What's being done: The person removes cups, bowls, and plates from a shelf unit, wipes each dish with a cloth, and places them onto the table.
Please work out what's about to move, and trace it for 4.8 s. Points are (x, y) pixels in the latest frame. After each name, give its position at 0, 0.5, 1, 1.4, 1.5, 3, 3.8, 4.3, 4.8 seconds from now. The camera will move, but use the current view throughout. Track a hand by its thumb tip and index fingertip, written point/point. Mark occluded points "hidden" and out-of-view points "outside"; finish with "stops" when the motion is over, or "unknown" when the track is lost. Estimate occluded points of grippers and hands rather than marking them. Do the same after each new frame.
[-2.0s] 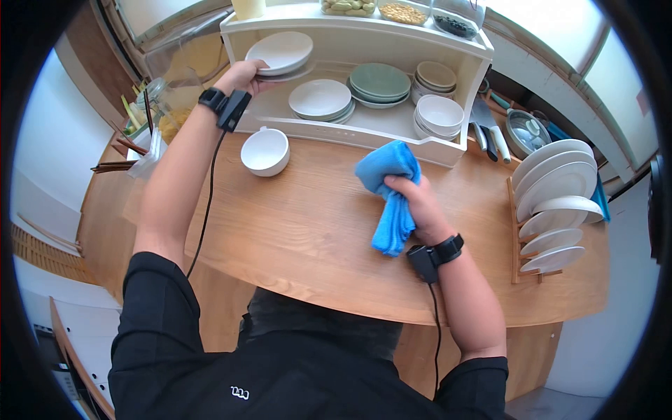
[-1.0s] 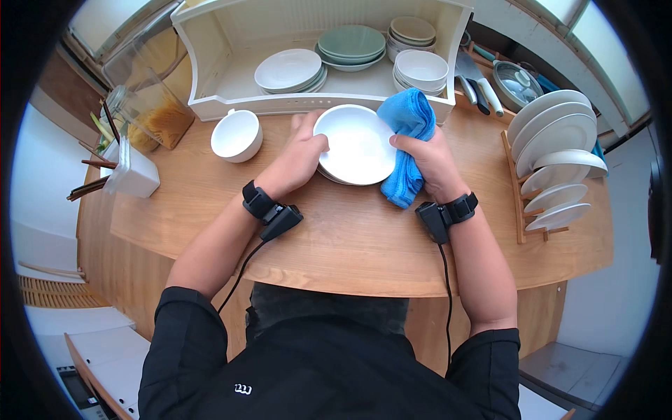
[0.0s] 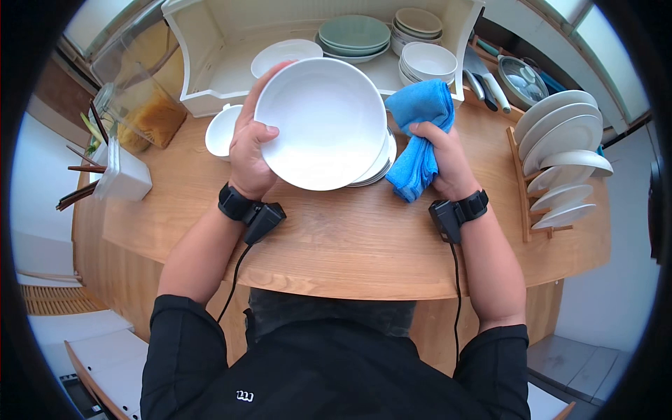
blue cloth: (420, 131) (435, 122) outside outside outside outside (276, 12) outside outside
shallow white bowl: (320, 124) (261, 173) outside outside outside outside outside outside outside
left hand: (270, 128)/(293, 66) (258, 126)/(298, 130) outside outside (126, 6)/outside outside unknown
right hand: (414, 123)/(412, 114) (422, 122)/(424, 108) (183, 78)/outside outside outside outside outside outside outside

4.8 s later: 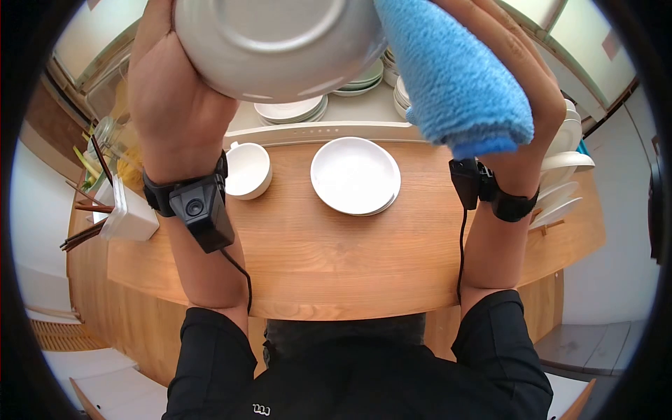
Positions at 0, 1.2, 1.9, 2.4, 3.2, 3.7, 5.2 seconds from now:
blue cloth: (458, 79) (463, 92) (422, 44) (414, 41) (443, 29) (394, 86) (472, 28)
shallow white bowl: (279, 31) (358, 14) (350, 26) outside (350, 15) (315, 28) outside
left hand: outside outside (384, 70)/(356, 12) (370, 41)/outside (381, 72)/outside (384, 85)/outside (346, 24)/outside
right hand: (424, 61)/outside (478, 24)/(431, 12) (400, 56)/outside (414, 48)/outside (405, 46)/outside (383, 83)/outside (439, 15)/(426, 7)

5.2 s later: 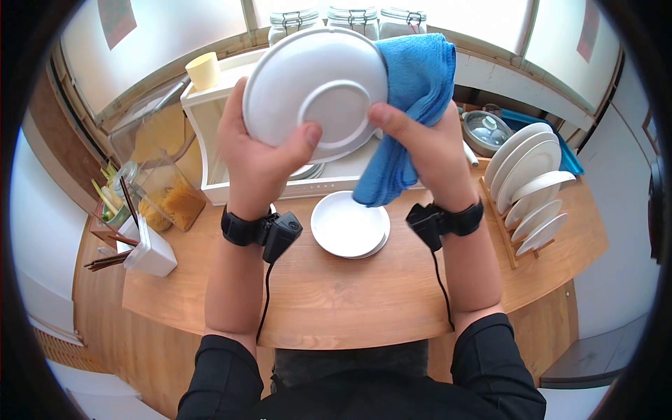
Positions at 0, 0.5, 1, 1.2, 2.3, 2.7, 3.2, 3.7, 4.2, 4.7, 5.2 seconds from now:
blue cloth: (412, 100) (424, 113) (394, 98) (332, 142) (371, 162) (395, 174) (367, 197) (427, 166) (387, 114) (384, 141) (446, 97)
shallow white bowl: (317, 94) (354, 141) (342, 137) (306, 137) (326, 170) (329, 168) (325, 134) (339, 116) (315, 90) (333, 106) (327, 88)
left hand: (318, 119)/(280, 76) (320, 112)/(331, 103) (351, 161)/(334, 120) (344, 149)/(323, 116) (344, 210)/(335, 116) (351, 216)/(347, 123) (340, 184)/(318, 98) (358, 167)/(340, 104) (347, 114)/(306, 108) (353, 133)/(317, 132) (295, 104)/(276, 61)
right hand: (381, 100)/(379, 88) (405, 98)/(393, 103) (378, 113)/(383, 76) (338, 168)/(325, 100) (353, 163)/(356, 121) (366, 177)/(376, 133) (353, 190)/(358, 160) (392, 143)/(408, 123) (372, 115)/(383, 61) (376, 129)/(373, 77) (416, 117)/(442, 75)

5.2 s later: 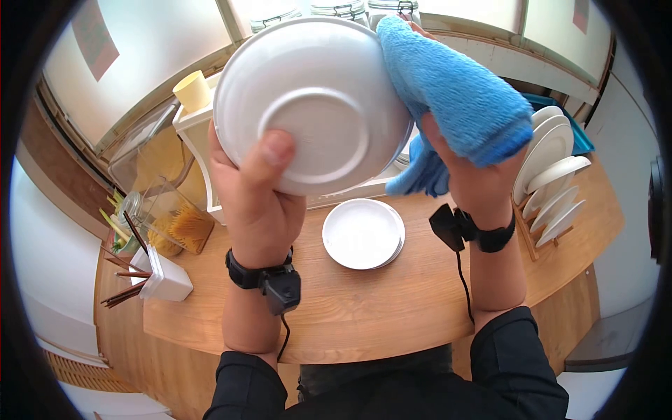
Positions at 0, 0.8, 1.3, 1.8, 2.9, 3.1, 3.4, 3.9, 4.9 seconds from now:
blue cloth: (454, 97) (369, 198) (370, 174) (344, 189) (392, 134) (353, 208) (399, 143) (418, 156) (408, 149)
shallow white bowl: (313, 107) (321, 113) (295, 107) (290, 106) (325, 131) (334, 128) (327, 154) (312, 134) (316, 126)
left hand: (275, 137)/(252, 81) (350, 156)/(301, 107) (292, 128)/(253, 85) (302, 124)/(258, 89) (366, 177)/(311, 104) (353, 177)/(319, 113) (354, 200)/(329, 115) (331, 167)/(288, 96) (321, 154)/(285, 83)
right hand: (422, 123)/(447, 70) (354, 179)/(335, 127) (348, 173)/(345, 112) (347, 172)/(326, 127) (377, 129)/(372, 65) (356, 194)/(331, 154) (384, 142)/(371, 85) (395, 145)/(388, 93) (395, 125)/(394, 75)

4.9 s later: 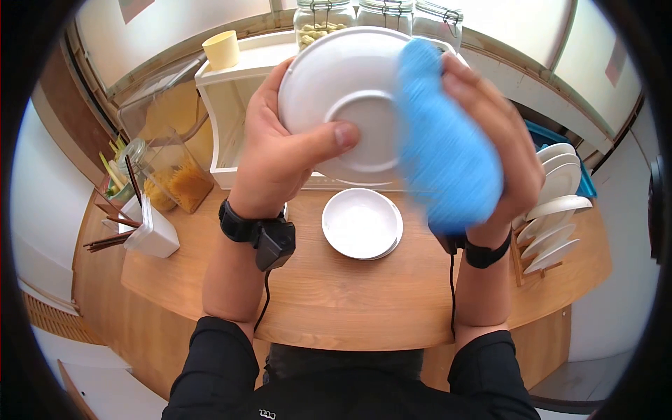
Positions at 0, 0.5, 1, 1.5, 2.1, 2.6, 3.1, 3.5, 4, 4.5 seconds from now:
blue cloth: (441, 145) (377, 195) (371, 178) (352, 118) (321, 130) (326, 131) (350, 112) (329, 129) (336, 143) (340, 113)
shallow white bowl: (355, 103) (365, 100) (373, 82) (334, 70) (374, 71) (379, 68) (385, 66) (389, 64) (383, 82) (364, 80)
left hand: (357, 129)/(331, 56) (376, 136)/(340, 65) (372, 137)/(350, 92) (364, 130)/(336, 100) (356, 130)/(336, 82) (354, 124)/(333, 87) (372, 127)/(349, 90) (368, 135)/(342, 88) (368, 146)/(351, 96) (374, 126)/(350, 83)
right hand: (433, 120)/(445, 74) (386, 172)/(379, 126) (379, 156)/(379, 105) (327, 208)/(388, 39) (355, 170)/(302, 99) (346, 172)/(317, 98) (380, 129)/(347, 76) (342, 151)/(316, 101) (343, 169)/(312, 152) (366, 143)/(344, 73)

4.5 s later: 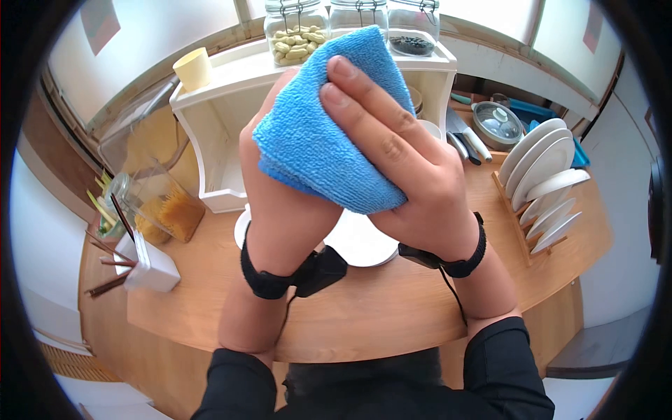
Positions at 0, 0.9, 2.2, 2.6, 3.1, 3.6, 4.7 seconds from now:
blue cloth: (332, 124) (389, 78) (376, 148) (419, 151) (477, 152) (479, 99) (374, 133)
shallow white bowl: (354, 84) (317, 86) (325, 73) (331, 82) (394, 139) (353, 120) (285, 114)
left hand: (372, 133)/(339, 88) (350, 127)/(306, 80) (294, 114)/(263, 52) (332, 86)/(291, 44) (392, 182)/(377, 112) (381, 150)/(353, 88) (346, 139)/(303, 66)
right hand: (363, 152)/(333, 79) (380, 124)/(382, 38) (397, 174)/(359, 150) (409, 102)/(385, 97) (438, 190)/(426, 119) (451, 113)/(455, 64) (403, 140)/(373, 101)

